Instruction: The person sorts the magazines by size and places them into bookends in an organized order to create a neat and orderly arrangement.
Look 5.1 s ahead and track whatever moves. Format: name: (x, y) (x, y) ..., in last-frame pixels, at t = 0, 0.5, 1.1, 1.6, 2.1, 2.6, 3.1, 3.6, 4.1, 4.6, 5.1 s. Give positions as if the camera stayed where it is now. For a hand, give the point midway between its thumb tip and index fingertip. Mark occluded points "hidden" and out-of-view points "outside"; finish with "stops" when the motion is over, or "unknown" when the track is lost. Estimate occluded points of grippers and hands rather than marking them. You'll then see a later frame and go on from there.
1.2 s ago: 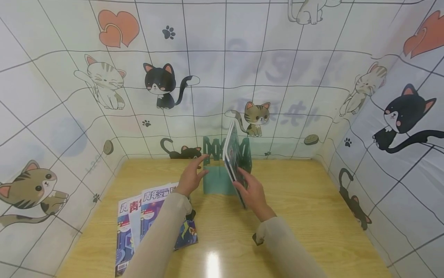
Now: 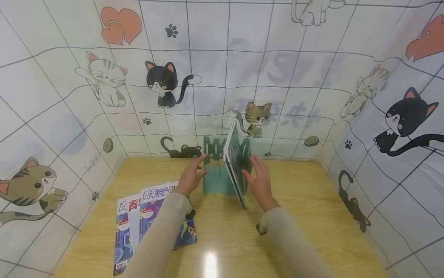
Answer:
left hand: (211, 163) (211, 163) (211, 163) (211, 162) (200, 169) (180, 181) (174, 189) (168, 192) (159, 198) (154, 199) (150, 198)

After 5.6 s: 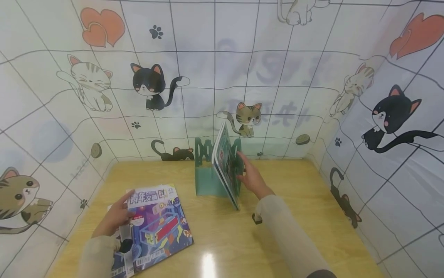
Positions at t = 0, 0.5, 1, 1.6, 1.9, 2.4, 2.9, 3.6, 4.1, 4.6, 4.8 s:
purple illustrated magazine: (157, 224) (156, 219) (161, 222) (169, 220) (177, 217) (187, 213) (195, 203) (200, 189) (200, 182) (199, 176) (200, 174)
left hand: (137, 202) (136, 199) (140, 197) (152, 195) (160, 193) (171, 190) (176, 185) (185, 177) (186, 173) (188, 169) (189, 168)

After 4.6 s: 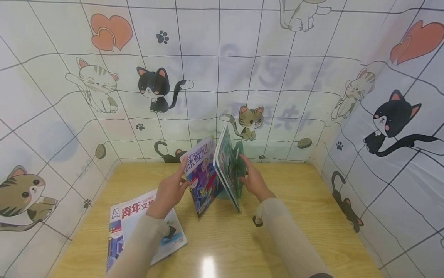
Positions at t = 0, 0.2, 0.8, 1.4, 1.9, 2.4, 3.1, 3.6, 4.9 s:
purple illustrated magazine: (203, 177) (203, 175) (204, 170) (207, 169) (210, 167) stops
left hand: (191, 170) (192, 169) (196, 168) (201, 167) (203, 167) (205, 166) (205, 166) (204, 174) (168, 190)

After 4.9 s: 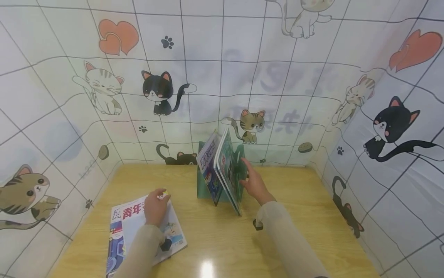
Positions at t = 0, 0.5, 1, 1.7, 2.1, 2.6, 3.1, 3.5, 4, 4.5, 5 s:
white magazine with red title: (151, 228) (151, 228) (151, 227) (156, 226) (157, 226) (159, 228) (161, 229) (162, 230) (164, 227) (163, 223) (168, 220)
left hand: (169, 192) (155, 197) (148, 200) (145, 201) (146, 203) (146, 206) (141, 208) (142, 208) (142, 205) (141, 203) (145, 199)

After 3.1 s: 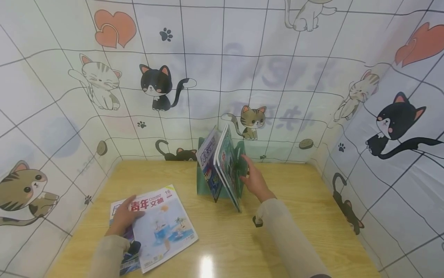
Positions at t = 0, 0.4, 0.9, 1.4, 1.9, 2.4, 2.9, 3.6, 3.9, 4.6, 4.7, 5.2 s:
white magazine with red title: (160, 226) (162, 227) (163, 224) (162, 220) (167, 218) (173, 216) (179, 213) (186, 205) (190, 198) (195, 189) (196, 187) (199, 181)
left hand: (141, 205) (142, 205) (141, 202) (140, 200) (145, 195) (152, 191) (159, 189) (166, 185) (168, 183) (175, 181) (177, 180) (182, 177)

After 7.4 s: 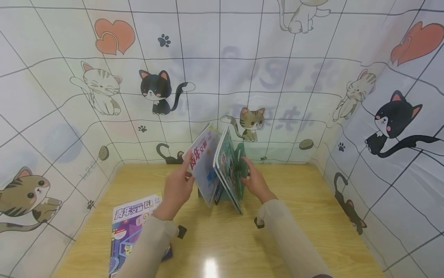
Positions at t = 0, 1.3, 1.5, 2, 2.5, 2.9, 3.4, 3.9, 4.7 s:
left hand: (195, 163) (210, 165) (210, 165) (211, 167) (211, 170) (208, 176) (194, 183) (173, 189) (145, 202)

